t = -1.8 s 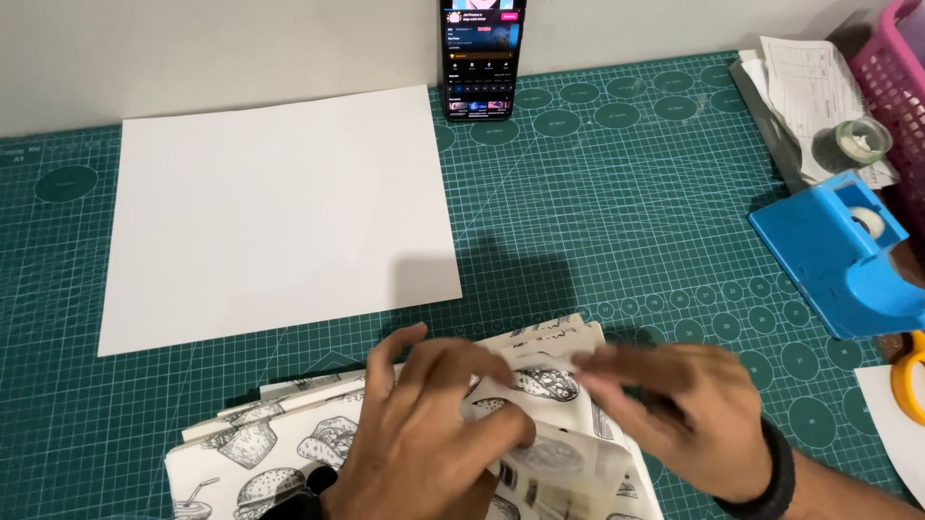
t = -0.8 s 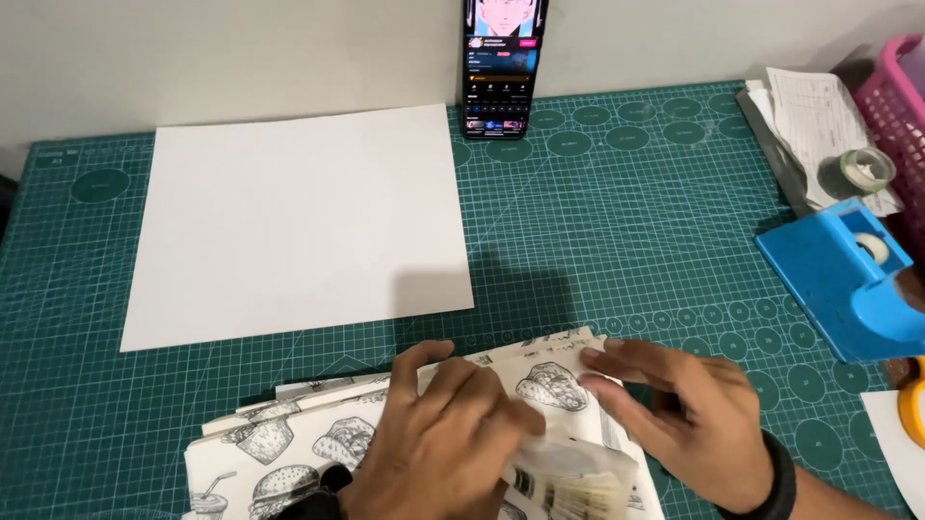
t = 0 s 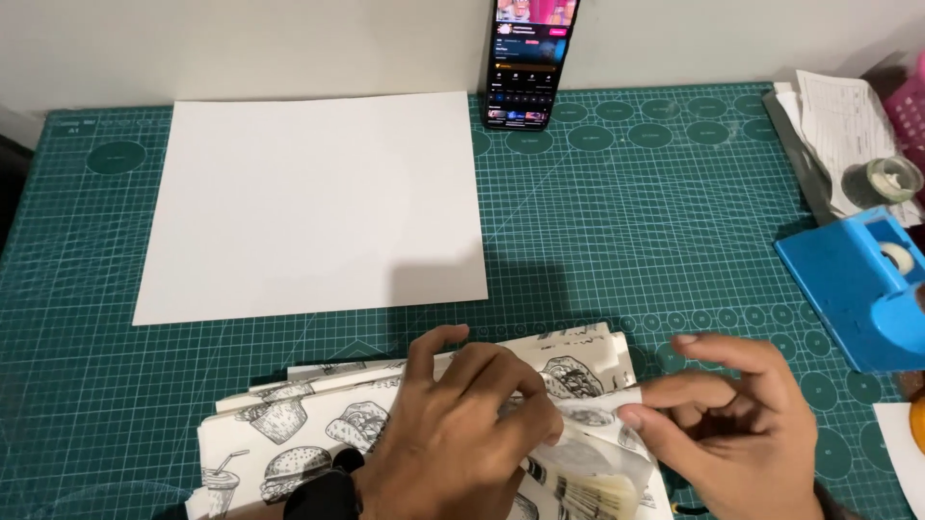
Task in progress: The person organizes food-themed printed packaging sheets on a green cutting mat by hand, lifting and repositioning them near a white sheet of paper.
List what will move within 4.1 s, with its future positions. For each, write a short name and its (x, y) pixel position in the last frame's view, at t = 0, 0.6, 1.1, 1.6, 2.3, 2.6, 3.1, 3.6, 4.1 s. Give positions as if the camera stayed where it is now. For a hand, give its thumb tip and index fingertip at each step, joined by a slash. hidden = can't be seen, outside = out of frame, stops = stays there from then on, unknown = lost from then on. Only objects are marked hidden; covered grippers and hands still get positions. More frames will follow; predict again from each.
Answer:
batch of food-print wrapping sheets: (419, 462) (421, 460) (417, 459) (417, 465) hidden outside (63, 431) (71, 431) (82, 440)
left hand: (538, 429)/(541, 431) (593, 519)/(572, 403) (569, 470)/(559, 430) (540, 448)/(549, 435) unknown
right hand: (631, 413)/(677, 344) (634, 391)/(659, 346) (653, 434)/(678, 406) (625, 385)/(636, 344) (604, 401)/(578, 354) (605, 372)/(591, 341) (617, 334)/(599, 305) (625, 347)/(606, 310) (612, 383)/(595, 350)

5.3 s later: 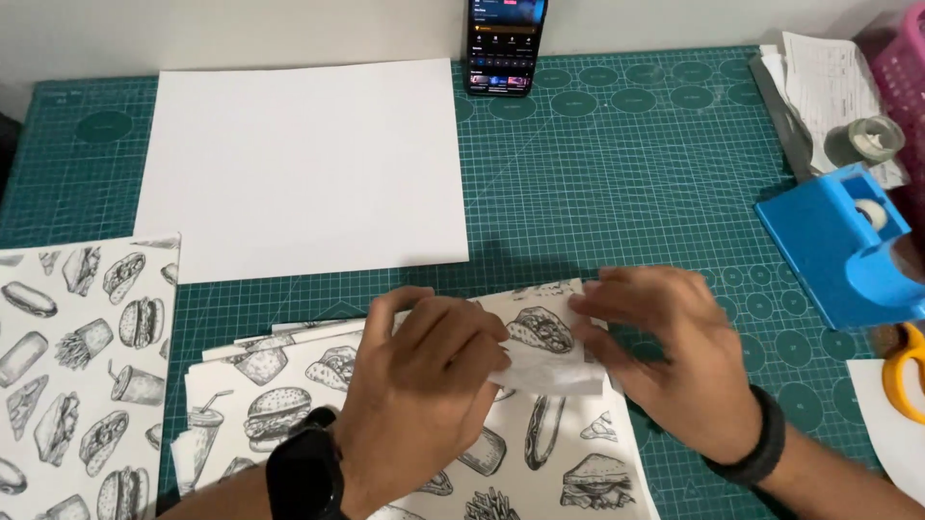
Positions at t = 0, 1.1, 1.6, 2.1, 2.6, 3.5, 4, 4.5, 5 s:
left hand: (480, 351)/(491, 365) (477, 361)/(497, 370) (481, 343)/(497, 367) (491, 346)/(494, 377) (479, 346)/(501, 372) (482, 371)/(509, 356) (471, 365)/(501, 362) (465, 363)/(497, 376) (456, 357)/(490, 380)
right hand: (578, 334)/(589, 303) (572, 345)/(595, 311) (572, 333)/(591, 297) (574, 331)/(592, 300) (574, 331)/(590, 308) (583, 337)/(609, 307) (577, 331)/(603, 295) (579, 334)/(597, 300) (577, 338)/(585, 315)

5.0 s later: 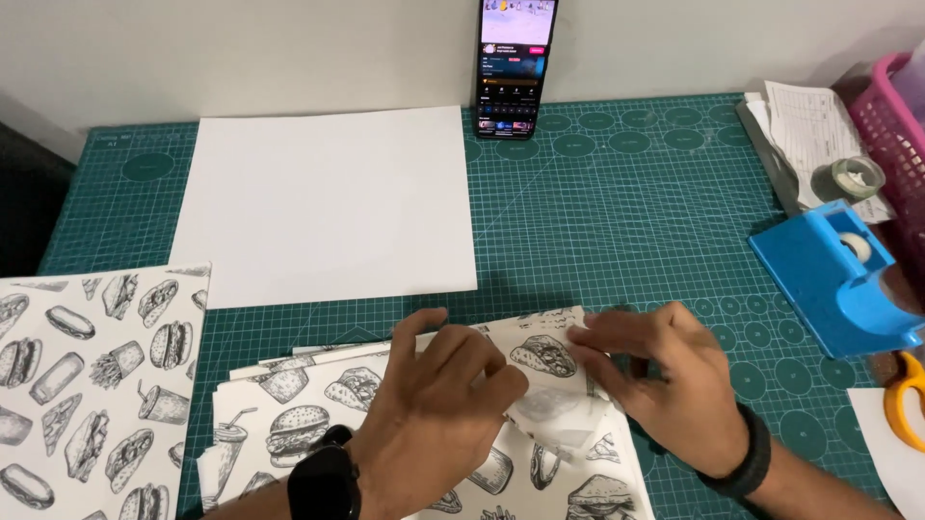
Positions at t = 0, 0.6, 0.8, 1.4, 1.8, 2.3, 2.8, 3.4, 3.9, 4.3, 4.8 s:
stack of food-print wrapping sheets: (426, 438) (425, 437) (425, 437) (425, 439) (426, 438) (426, 435) (425, 436) (427, 432) (440, 423) (442, 422) (426, 434)
left hand: (466, 374)/(497, 395) (479, 390)/(504, 389) (486, 375)/(507, 381) (469, 382)/(498, 394) (469, 375)/(501, 391) (464, 377)/(506, 385) (473, 388)/(501, 381) (498, 386)/(503, 376) (484, 392)/(496, 380) (500, 386)/(510, 384) (485, 391)/(509, 377)
right hand: (579, 358)/(585, 336) (583, 376)/(608, 346) (591, 356)/(600, 326) (580, 358)/(598, 317) (577, 355)/(602, 310) (574, 358)/(598, 313) (572, 363)/(602, 339) (605, 347)/(621, 326) (615, 344)/(608, 320) (620, 347)/(618, 323) (607, 345)/(614, 321)

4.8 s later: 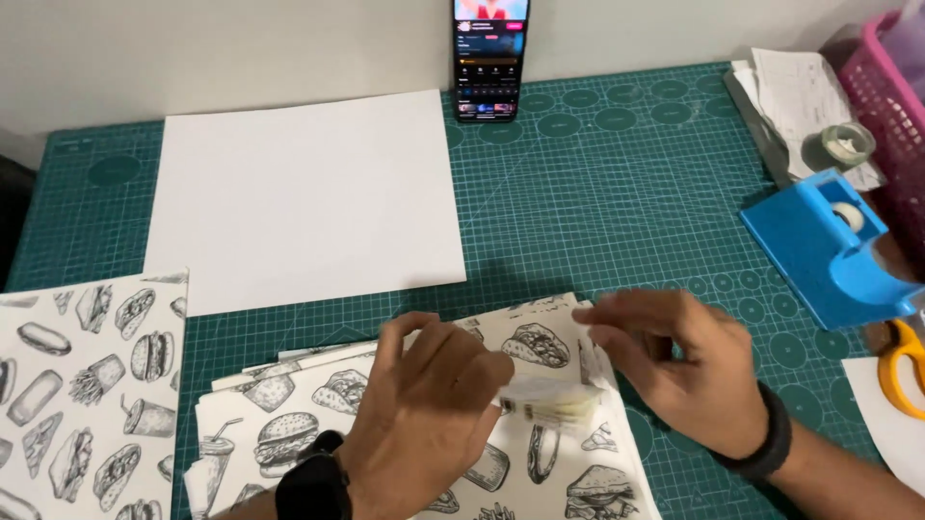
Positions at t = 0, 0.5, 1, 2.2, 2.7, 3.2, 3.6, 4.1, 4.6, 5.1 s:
left hand: (476, 387)/(499, 374) (467, 366)/(498, 368) (476, 361)/(500, 364) (464, 369)/(490, 380) (476, 372)/(490, 375) (479, 375)/(495, 375) (465, 373)/(491, 378) (478, 373)/(494, 383) (481, 374)/(487, 383) (484, 382)/(507, 355)
right hand: (599, 334)/(604, 310) (581, 339)/(584, 310) (570, 342)/(575, 318) (595, 343)/(617, 326) (585, 357)/(594, 341) (584, 361)/(615, 334) (574, 342)/(591, 296) (580, 347)/(588, 288) stops

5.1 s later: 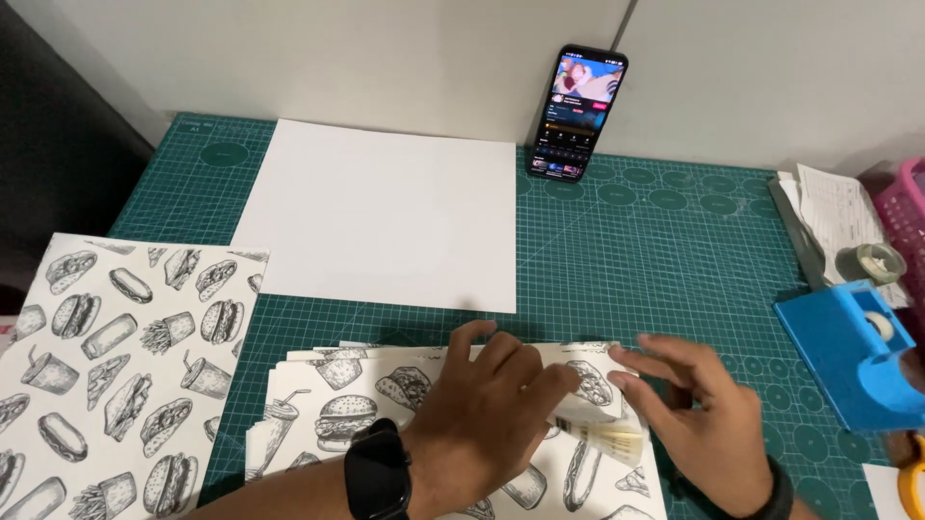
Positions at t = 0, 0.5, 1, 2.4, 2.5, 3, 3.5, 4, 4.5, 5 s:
left hand: (537, 402)/(569, 378) (532, 394)/(569, 382) (541, 394)/(552, 401) (524, 386)/(550, 395) (554, 398)/(555, 391) (539, 391)/(553, 394) (530, 385)/(552, 399) (544, 389)/(554, 402) (538, 393)/(564, 386) (528, 392)/(560, 393)
right hand: (627, 387)/(642, 344) (637, 390)/(653, 345) (650, 395)/(664, 365) (622, 387)/(633, 348) (627, 396)/(646, 360) (624, 386)/(639, 348) (620, 383)/(638, 348) (624, 384)/(638, 344) (622, 386)/(636, 347) (631, 384)/(646, 343)

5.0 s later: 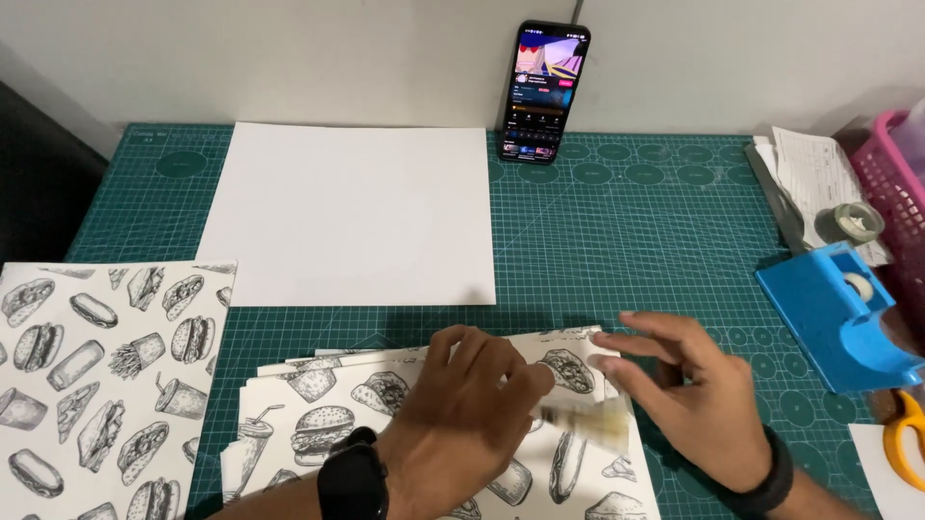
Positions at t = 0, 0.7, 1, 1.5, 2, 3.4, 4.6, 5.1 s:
right hand: (612, 366)/(625, 324) (603, 362)/(618, 327) (610, 384)/(631, 353) (602, 380)/(615, 362) (607, 372)/(620, 340) (609, 368)/(623, 322) (611, 369)/(627, 327) (620, 387)/(631, 362)

